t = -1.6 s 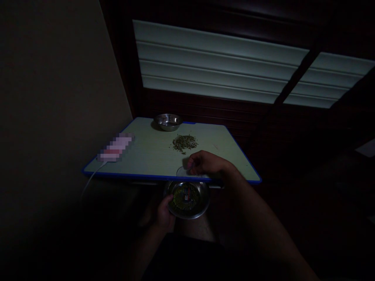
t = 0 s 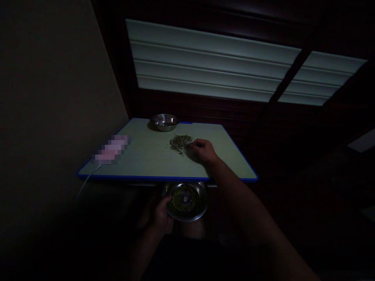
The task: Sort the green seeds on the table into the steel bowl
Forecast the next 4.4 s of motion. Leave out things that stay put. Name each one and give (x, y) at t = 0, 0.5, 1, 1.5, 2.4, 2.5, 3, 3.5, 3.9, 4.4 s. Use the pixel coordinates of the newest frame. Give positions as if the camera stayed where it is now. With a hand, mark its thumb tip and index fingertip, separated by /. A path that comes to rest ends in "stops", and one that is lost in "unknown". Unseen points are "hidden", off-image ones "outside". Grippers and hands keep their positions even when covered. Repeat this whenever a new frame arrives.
clear plastic scraper: (188, 147) (187, 149) (187, 150) (187, 148) (181, 168) (181, 169) (180, 170) (187, 144) (186, 146) (186, 148)
right hand: (191, 147)/(190, 148) (192, 149)/(191, 150) (192, 150)/(192, 152) (191, 151)/(190, 151) (187, 170)/(188, 168) (188, 171)/(188, 170) (189, 171)/(188, 169) (190, 147)/(191, 146) (191, 149)/(190, 149) (190, 150)/(190, 151)

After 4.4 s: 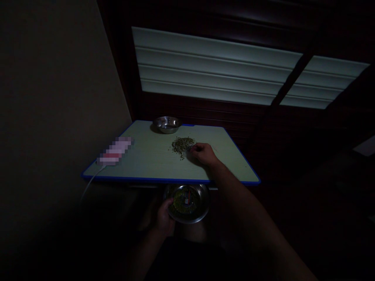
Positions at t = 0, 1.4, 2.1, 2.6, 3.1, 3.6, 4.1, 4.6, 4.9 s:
clear plastic scraper: (188, 150) (187, 153) (186, 154) (185, 155) (183, 157) (181, 164) (180, 173) (180, 173) (185, 148)
right hand: (192, 152)/(192, 153) (191, 155)/(191, 155) (192, 154)/(193, 155) (190, 155)/(191, 156) (188, 158)/(189, 159) (186, 167)/(188, 166) (188, 176)/(187, 174) (189, 175)/(188, 173) (189, 152)/(190, 152)

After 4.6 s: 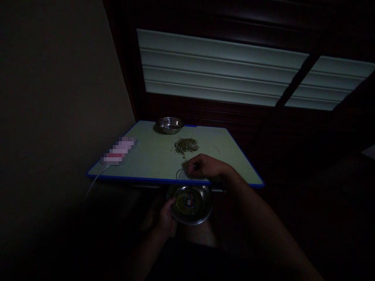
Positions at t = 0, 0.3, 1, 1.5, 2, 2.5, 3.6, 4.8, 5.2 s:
clear plastic scraper: (183, 174) (188, 149) (189, 150) (190, 149) (190, 152) stops
right hand: (191, 175)/(190, 173) (191, 153)/(192, 153) (194, 154)/(192, 153) (194, 153)/(192, 153) (193, 154)/(192, 154) (192, 154)/(191, 155) (196, 152)/(196, 154) (196, 157)/(197, 158) (196, 156)/(197, 157)

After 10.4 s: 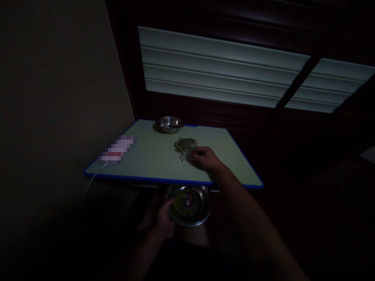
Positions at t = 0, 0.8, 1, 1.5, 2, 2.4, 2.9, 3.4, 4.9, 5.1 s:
clear plastic scraper: (186, 155) (186, 158) (186, 158) (183, 157) (179, 159) (182, 165) (193, 162) (182, 171) (183, 154) (182, 154)
left hand: (175, 197)/(178, 194) (174, 197)/(177, 193) (175, 197)/(177, 194) (175, 197)/(178, 193) (174, 197)/(177, 193) (173, 196)/(176, 193) (171, 196)/(174, 192) (170, 195)/(172, 188) (174, 197)/(177, 193) (174, 197)/(177, 194)
right hand: (192, 156)/(191, 158) (192, 157)/(192, 159) (192, 158)/(191, 160) (188, 157)/(188, 160) (184, 158)/(181, 156) (186, 164)/(184, 162) (197, 165)/(200, 163) (189, 173)/(191, 173) (187, 155)/(190, 156) (186, 155)/(190, 157)

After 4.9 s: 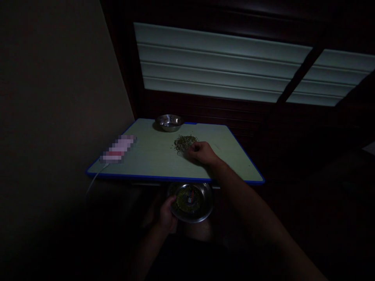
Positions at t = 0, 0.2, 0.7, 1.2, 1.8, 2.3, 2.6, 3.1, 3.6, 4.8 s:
clear plastic scraper: (183, 152) (183, 152) (192, 154) (207, 149) (210, 149) (218, 143) (218, 135) (190, 144) stops
right hand: (188, 153)/(191, 153) (187, 153)/(190, 155) (193, 154)/(197, 159) (212, 150)/(215, 155) (212, 151)/(215, 155) (220, 142)/(224, 146) (217, 134)/(219, 136) (193, 146)/(195, 146) (191, 146)/(191, 147) (194, 148)/(194, 149)

